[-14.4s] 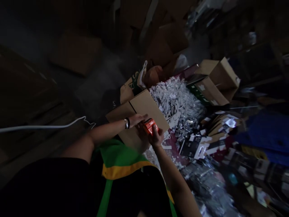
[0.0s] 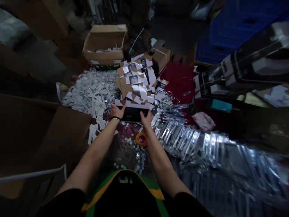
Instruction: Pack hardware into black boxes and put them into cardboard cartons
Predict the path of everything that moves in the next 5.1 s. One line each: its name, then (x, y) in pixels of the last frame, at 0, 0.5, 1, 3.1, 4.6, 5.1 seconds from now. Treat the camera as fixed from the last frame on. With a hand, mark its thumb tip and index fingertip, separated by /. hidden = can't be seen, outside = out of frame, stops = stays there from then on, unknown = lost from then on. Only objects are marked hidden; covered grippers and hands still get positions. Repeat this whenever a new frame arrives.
yellow tape roll in orange dispenser: (142, 139) (142, 139) (142, 139) (142, 139) (206, 144) (206, 151)
small black product box: (135, 112) (125, 148) (118, 164) (126, 158) stops
metal hardware in clear plastic bag: hidden hidden (187, 167) (192, 160) hidden hidden
left hand: (125, 105)/(116, 104) (113, 129)/(116, 128) (110, 167)/(109, 152) (112, 134)/(112, 131) (105, 128)/(106, 124) (105, 110)/(97, 102)
right hand: (140, 111)/(146, 107) (137, 141)/(137, 135) (129, 167)/(133, 159) (181, 160)/(195, 159) (187, 147)/(202, 142) (166, 141)/(168, 137)

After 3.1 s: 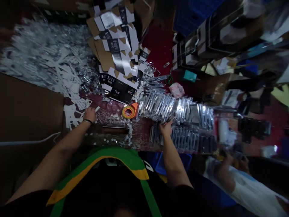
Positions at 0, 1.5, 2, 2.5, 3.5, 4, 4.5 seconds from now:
yellow tape roll in orange dispenser: (130, 112) (181, 104) (180, 110) stops
metal hardware in clear plastic bag: (168, 121) hidden hidden (139, 113) stops
left hand: (96, 113)/(96, 110) (86, 108)/(86, 103) (81, 87)/(65, 76) (80, 100)/(81, 96) (87, 114)/(91, 114) (92, 118)/(91, 115) (92, 113)/(92, 112)
right hand: (161, 122)/(170, 119) (168, 109)/(178, 103) (152, 106)/(154, 104) unknown

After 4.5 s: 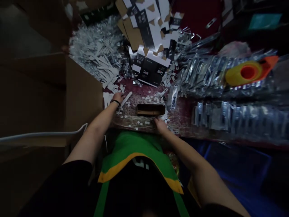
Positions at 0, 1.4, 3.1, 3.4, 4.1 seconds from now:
metal hardware in clear plastic bag: (173, 98) (150, 110) (144, 110) (144, 109) (151, 113)
left hand: (125, 97)/(124, 97) (142, 114)/(143, 106) unknown
right hand: (154, 123)/(153, 123) (154, 112)/(151, 109) (158, 106)/(154, 105) (154, 110)/(151, 109) unknown

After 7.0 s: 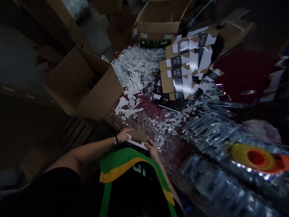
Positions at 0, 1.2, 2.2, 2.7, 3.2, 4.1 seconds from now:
small black product box: (138, 140) (144, 128) (144, 128) (145, 126) (148, 127) (147, 128)
metal hardware in clear plastic bag: (190, 166) (190, 166) (190, 166) (192, 161) (152, 140) (146, 129)
right hand: (147, 143)/(144, 136) (171, 127)/(171, 128) (171, 138)/(170, 135) (185, 156)/(192, 160) (148, 139)/(148, 135) (167, 111)/(166, 110)

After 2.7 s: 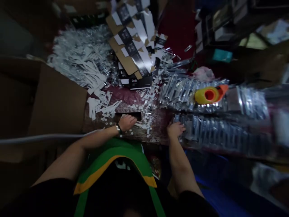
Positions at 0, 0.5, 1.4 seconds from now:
metal hardware in clear plastic bag: (177, 122) (142, 127) (131, 119)
left hand: (135, 122)/(136, 122) (123, 121)/(121, 114) (127, 99)/(131, 98)
right hand: (171, 122)/(177, 122) (138, 128)/(136, 125) (140, 93)/(140, 93)

